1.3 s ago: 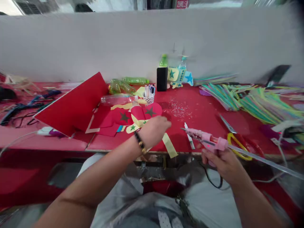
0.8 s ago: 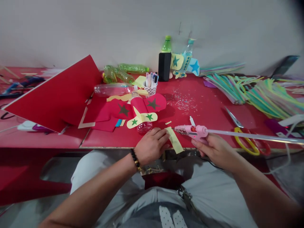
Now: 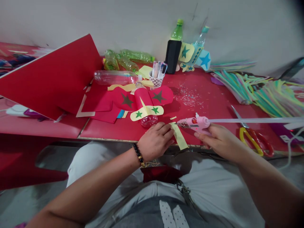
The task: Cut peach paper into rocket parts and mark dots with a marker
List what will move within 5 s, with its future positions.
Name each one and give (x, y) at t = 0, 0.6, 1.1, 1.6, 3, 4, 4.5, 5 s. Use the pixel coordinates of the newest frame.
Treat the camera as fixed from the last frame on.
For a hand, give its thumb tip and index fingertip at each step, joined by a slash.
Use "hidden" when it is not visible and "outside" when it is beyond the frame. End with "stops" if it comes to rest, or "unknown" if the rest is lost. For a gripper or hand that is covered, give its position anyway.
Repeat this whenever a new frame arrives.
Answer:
pink hot glue gun: (198, 124) (202, 129) (213, 142) (215, 142) (200, 129) (188, 115) (190, 114) (193, 116)
yellow paper strip with green dots: (179, 136) (178, 136) (179, 136) (178, 132) stops
right hand: (196, 132)/(200, 139) (200, 137)/(204, 143) (211, 154)/(207, 154) (212, 151)/(200, 141) (199, 138)/(212, 148) (188, 123)/(187, 122) (189, 123)/(190, 124) (192, 125)/(195, 127)

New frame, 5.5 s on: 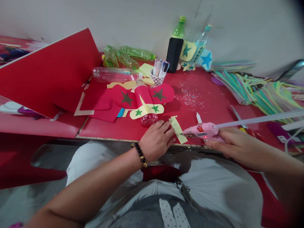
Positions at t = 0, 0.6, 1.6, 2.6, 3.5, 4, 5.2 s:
pink hot glue gun: (205, 130) (210, 135) (211, 138) (225, 120) (221, 121) stops
yellow paper strip with green dots: (178, 130) (178, 130) (178, 130) (178, 135) (187, 138) (178, 91) (153, 88)
left hand: (175, 138)/(175, 131) (175, 138)/(175, 132) (174, 138)/(174, 131) (178, 149)/(177, 143) (187, 147)/(187, 148) (176, 71)/(170, 77) (150, 75)/(145, 78)
right hand: (206, 140)/(211, 145) (210, 145)/(220, 154) (211, 148)/(215, 154) (223, 128)/(229, 133) (223, 125)/(224, 123) (193, 113)/(190, 113) (157, 98)/(162, 100)

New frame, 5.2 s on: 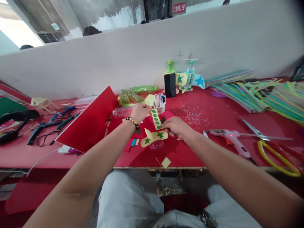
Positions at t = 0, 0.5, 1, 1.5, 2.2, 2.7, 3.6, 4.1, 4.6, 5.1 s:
yellow paper strip with green dots: (156, 119) (155, 122) (155, 122) (154, 122) (154, 124) (155, 124) (150, 123) (145, 129) stops
bottle airplane with red wings: (152, 125) (152, 125) (151, 125) (151, 125) (151, 126) (152, 126) (150, 126) (145, 130) stops
left hand: (152, 109)/(149, 112) (150, 113)/(147, 115) (151, 113)/(145, 115) (152, 113)/(146, 115) (150, 114)/(146, 117) (152, 114)/(151, 116) (148, 113)/(150, 113) (143, 119)/(144, 117) (143, 120)/(143, 117) (144, 118)/(145, 119)
right hand: (160, 126)/(164, 128) (159, 128)/(162, 130) (157, 128)/(159, 129) (157, 129)/(159, 129) (155, 127)/(157, 127) (156, 130)/(158, 131) (159, 131)/(167, 137) (142, 155)/(154, 140) (145, 154)/(151, 136) (145, 153)/(150, 135)

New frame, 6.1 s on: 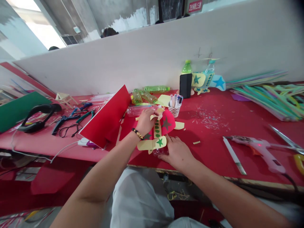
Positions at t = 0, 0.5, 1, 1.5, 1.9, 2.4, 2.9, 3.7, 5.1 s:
yellow paper strip with green dots: (157, 129) (159, 130) (159, 129) (160, 127) (160, 126) (153, 118) (185, 124) (188, 134) (194, 132)
bottle airplane with red wings: (158, 130) (159, 130) (160, 129) (159, 129) (160, 129) (156, 123) (182, 127) (186, 125) (189, 126)
left hand: (156, 118)/(159, 116) (158, 128)/(162, 121) (159, 131)/(161, 121) (159, 129)/(158, 119) (143, 127)/(148, 129) (157, 124)/(155, 122) (187, 135)/(174, 118) (185, 135)/(179, 122) (181, 137)/(180, 125)
right hand: (159, 155)/(164, 137) (159, 155)/(163, 136) (160, 155)/(163, 136) (161, 155)/(163, 138) (163, 155)/(161, 138) (167, 150)/(165, 131) (214, 118)/(194, 115) (188, 127)/(186, 113) (196, 114)/(194, 105)

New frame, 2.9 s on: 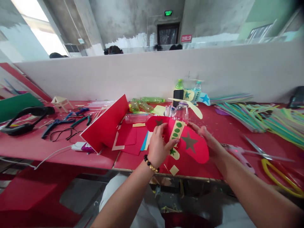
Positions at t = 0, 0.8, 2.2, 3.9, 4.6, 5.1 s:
yellow paper strip with green dots: (177, 130) (180, 140) (185, 137) (172, 91) (167, 97) (166, 97)
bottle airplane with red wings: (175, 132) (178, 131) (181, 133) (169, 90) (166, 97) (165, 97)
left hand: (179, 139)/(168, 125) (177, 140)/(173, 129) (174, 142)/(174, 131) (171, 143)/(174, 134) (170, 145)/(174, 136) (170, 146)/(174, 136)
right hand: (199, 125)/(185, 123) (180, 132)/(178, 121) (186, 122)/(185, 115) (171, 77)/(172, 75) (166, 87)/(167, 86) (164, 87)/(165, 86)

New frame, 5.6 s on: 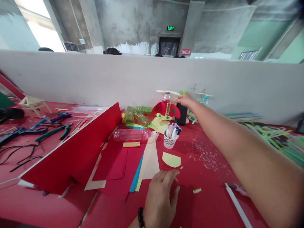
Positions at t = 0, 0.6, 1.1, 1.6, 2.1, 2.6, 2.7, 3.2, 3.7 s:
bottle airplane with blue wings: (204, 102) (204, 102) (204, 102) (204, 102) (204, 102) (202, 111) (205, 111) (207, 112) (217, 115)
left hand: (174, 187)/(180, 173) (178, 183)/(180, 188) (177, 179)/(171, 191) (179, 181)/(173, 195) (180, 186)/(178, 198) (181, 190)/(181, 195) (181, 189)/(182, 196) stops
right hand: (175, 98)/(176, 97) (232, 199)/(234, 216) outside outside (207, 105)/(212, 104) (202, 101)/(205, 100) (205, 101)/(207, 100) (208, 103)/(209, 103) (217, 102)/(219, 101)

